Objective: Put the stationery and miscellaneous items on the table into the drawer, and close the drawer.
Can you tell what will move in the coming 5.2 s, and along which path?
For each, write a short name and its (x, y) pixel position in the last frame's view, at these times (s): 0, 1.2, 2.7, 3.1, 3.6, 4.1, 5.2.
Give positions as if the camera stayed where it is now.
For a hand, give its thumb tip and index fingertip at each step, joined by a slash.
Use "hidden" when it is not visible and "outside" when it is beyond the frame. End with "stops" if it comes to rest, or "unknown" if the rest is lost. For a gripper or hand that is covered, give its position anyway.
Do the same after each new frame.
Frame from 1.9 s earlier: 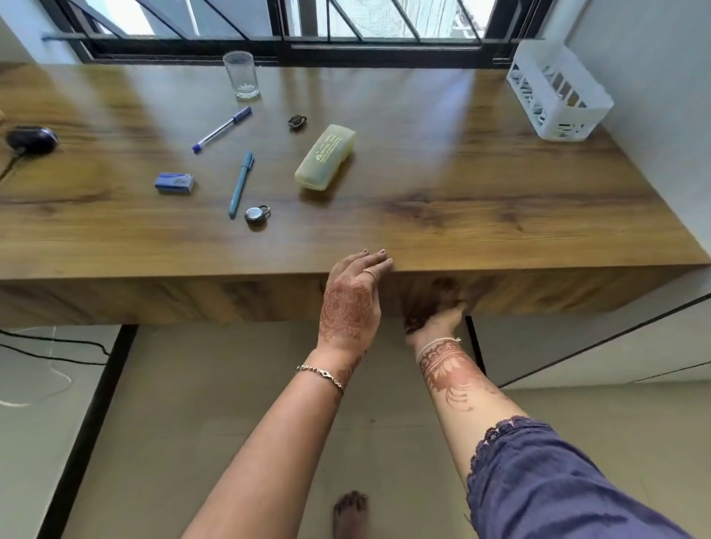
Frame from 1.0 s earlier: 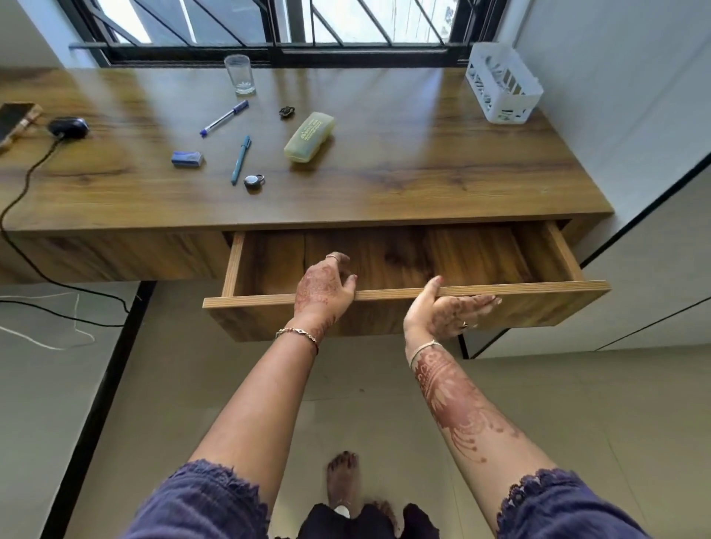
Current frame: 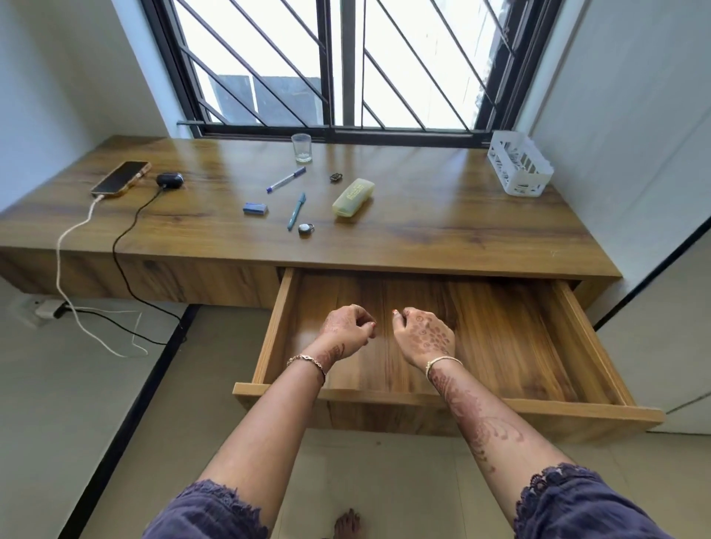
teal pen: (297, 211) (292, 199) (314, 332) (311, 348) stops
small round silver padlock: (306, 229) (306, 223) (343, 354) stops
small blue box: (256, 208) (256, 208) (256, 208) (256, 208) (256, 208) (255, 202) (322, 288)
blue-capped ballpoint pen: (287, 180) (287, 180) (287, 180) (287, 180) (287, 180) (287, 180) (364, 282)
left hand: (372, 319)/(373, 318) (294, 209)/(290, 208) (305, 347)/(306, 342) (314, 322)/(308, 319) (254, 208)/(254, 208) (260, 207)/(258, 196) (331, 302)/(327, 286)
right hand: (396, 305)/(400, 320) (301, 227)/(305, 217) (339, 356)/(336, 341) (334, 328)/(341, 303) (303, 211)/(304, 198) (270, 185)/(268, 175) (357, 304)/(362, 296)

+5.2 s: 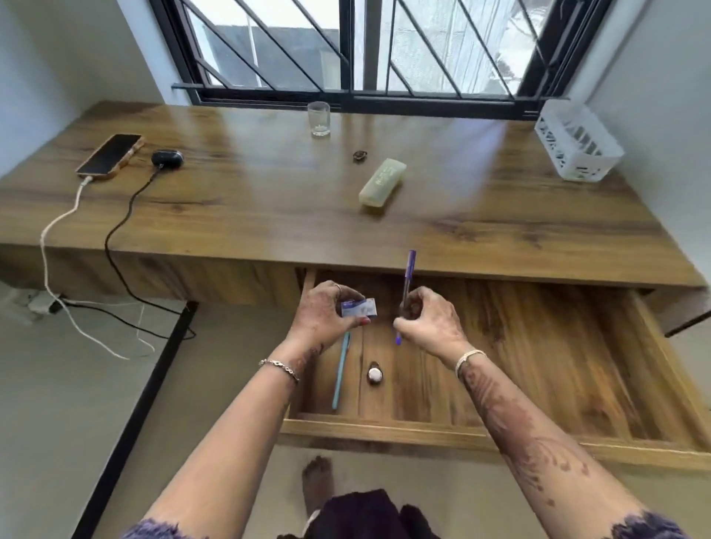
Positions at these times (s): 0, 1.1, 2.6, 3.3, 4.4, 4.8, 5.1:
small blue box: (358, 308) (371, 345) hidden (374, 347) stops
blue-capped ballpoint pen: (405, 297) (398, 375) hidden (402, 366) stops
small dark metal clip: (360, 157) (360, 157) (360, 153) (380, 271) (379, 309) hidden hidden
pale yellow plastic case: (382, 182) (382, 182) (389, 194) (420, 292) (430, 348) (419, 333) (419, 333)
left hand: (368, 323)/(362, 301) (369, 345)/(367, 320) (365, 156)/(354, 152) (388, 282)/(383, 274) (381, 316)/(378, 298) (381, 279)/(379, 258) (350, 219)/(343, 197)
right hand: (399, 325)/(404, 315) (393, 376)/(412, 383) (369, 198)/(399, 177) (415, 309)/(432, 280) (418, 348)/(468, 328) (409, 295)/(447, 262) (368, 231)/(401, 195)

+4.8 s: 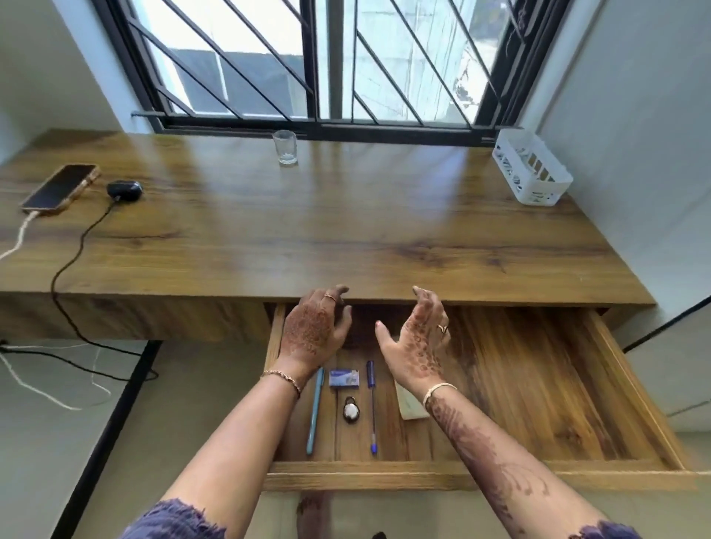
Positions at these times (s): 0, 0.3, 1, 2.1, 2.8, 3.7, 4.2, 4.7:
small clear glass: (286, 148) (286, 148) (286, 148) (336, 156) (445, 313) (450, 356) (455, 362) (457, 369)
left hand: (348, 307)/(345, 285) (313, 248)/(305, 225) (283, 155)/(261, 143) (348, 165)/(328, 152) (466, 333)/(442, 297) (464, 372)/(438, 343) (463, 374)/(440, 342) (449, 419)/(453, 412)
right hand: (376, 322)/(412, 286) (333, 258)/(364, 221) (278, 159)/(304, 142) (328, 178)/(341, 151) (436, 340)/(444, 298) (454, 379)/(455, 345) (453, 383)/(488, 341) (482, 412)/(518, 384)

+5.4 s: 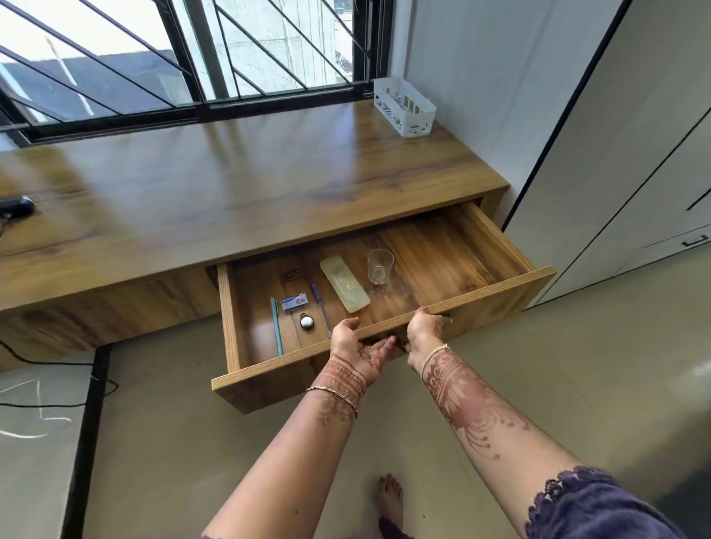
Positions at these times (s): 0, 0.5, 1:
wooden drawer: (372, 300) (362, 262) (359, 247)
left hand: (364, 316)/(382, 327) (337, 258)/(342, 255) (330, 240)/(330, 232)
right hand: (420, 305)/(444, 321) (384, 239)/(391, 250) (375, 202)/(382, 232)

